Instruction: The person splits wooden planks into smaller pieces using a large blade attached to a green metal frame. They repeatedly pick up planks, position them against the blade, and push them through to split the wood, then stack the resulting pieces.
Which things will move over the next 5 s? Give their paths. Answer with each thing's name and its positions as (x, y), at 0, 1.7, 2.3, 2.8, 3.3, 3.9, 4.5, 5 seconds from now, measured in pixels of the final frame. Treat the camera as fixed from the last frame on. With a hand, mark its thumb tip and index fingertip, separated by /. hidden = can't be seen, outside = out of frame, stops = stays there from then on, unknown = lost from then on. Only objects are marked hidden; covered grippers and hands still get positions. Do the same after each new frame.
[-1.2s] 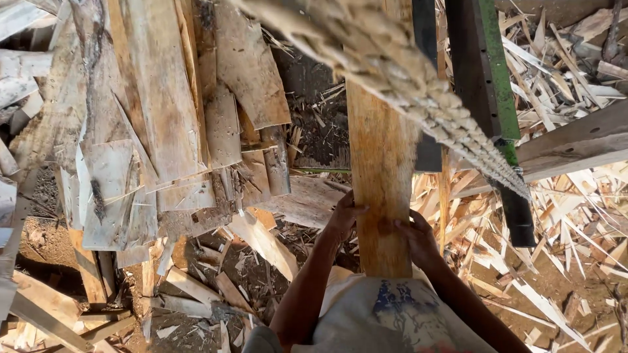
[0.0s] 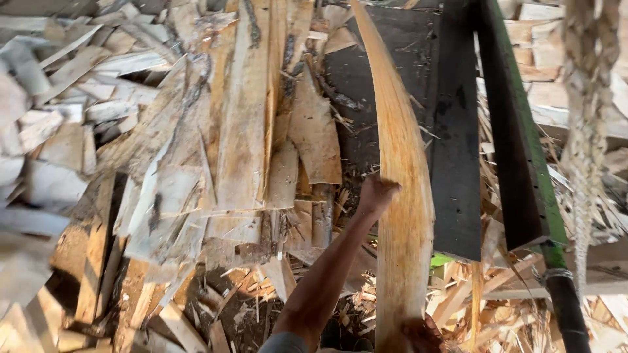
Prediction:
long narrow wood veneer sheet: (402, 186) outside stops
wide golden veneer sheet with dark knots: (243, 113) (243, 113) (243, 113) (243, 113) (243, 113) (233, 118) (241, 143) (234, 132)
thin pointed wood sliver: (207, 167) (207, 167) (207, 167) (207, 167) (207, 167) (207, 167) (207, 167) (188, 163)
left hand: (398, 187)/(396, 189) (166, 262)/(178, 254) (206, 276)/(215, 265) (210, 259)/(217, 247) (220, 210)/(209, 194) (231, 208)/(219, 196) (231, 201)/(222, 191) (214, 186)/(215, 181)
right hand: (401, 331)/(406, 316) (48, 244)/(43, 227) unknown

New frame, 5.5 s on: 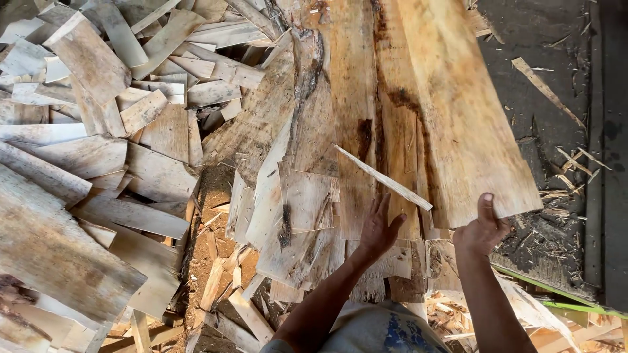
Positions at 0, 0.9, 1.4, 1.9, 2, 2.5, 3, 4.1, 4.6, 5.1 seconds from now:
wide golden veneer sheet with dark knots: (456, 108) (396, 96) (347, 124) (350, 143) (356, 142) (431, 153) (474, 146) (468, 151) (460, 155) (457, 151)
thin pointed wood sliver: (383, 178) hidden hidden hidden hidden (311, 222) stops
left hand: (405, 218)/(387, 193) (364, 150)/(361, 147) (284, 196)/(291, 183) (294, 211)/(301, 198) (304, 208)/(310, 194) (479, 192)/(471, 193) outside/(610, 233) (395, 196)/(381, 174) stops
right hand: (482, 192)/(483, 204) (391, 194)/(394, 199) (340, 257)/(351, 217) (386, 233)/(409, 204) (383, 235)/(405, 205) (398, 214)/(413, 204) (456, 239)/(454, 234) (447, 240)/(449, 236) (447, 245)/(446, 242) (447, 246)/(450, 243)

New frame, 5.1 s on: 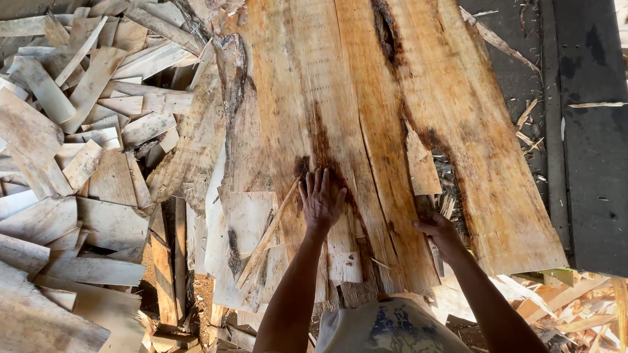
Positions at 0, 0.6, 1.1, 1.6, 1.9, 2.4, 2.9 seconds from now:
wide golden veneer sheet with dark knots: (388, 132) (391, 134) (383, 139) (375, 122) (373, 114) (367, 98) (366, 98)
left hand: (345, 188)/(324, 168) (344, 187)/(324, 167) (340, 179)/(324, 168) (342, 164)/(328, 149) (343, 138)/(332, 125) (336, 113)/(329, 99) (332, 107)/(324, 92)
right hand: (415, 223)/(419, 219) (423, 218)/(423, 216) (408, 200)/(410, 198) (395, 178)/(414, 175) (374, 150)/(392, 132) (346, 82)/(361, 66) (343, 65)/(352, 42)

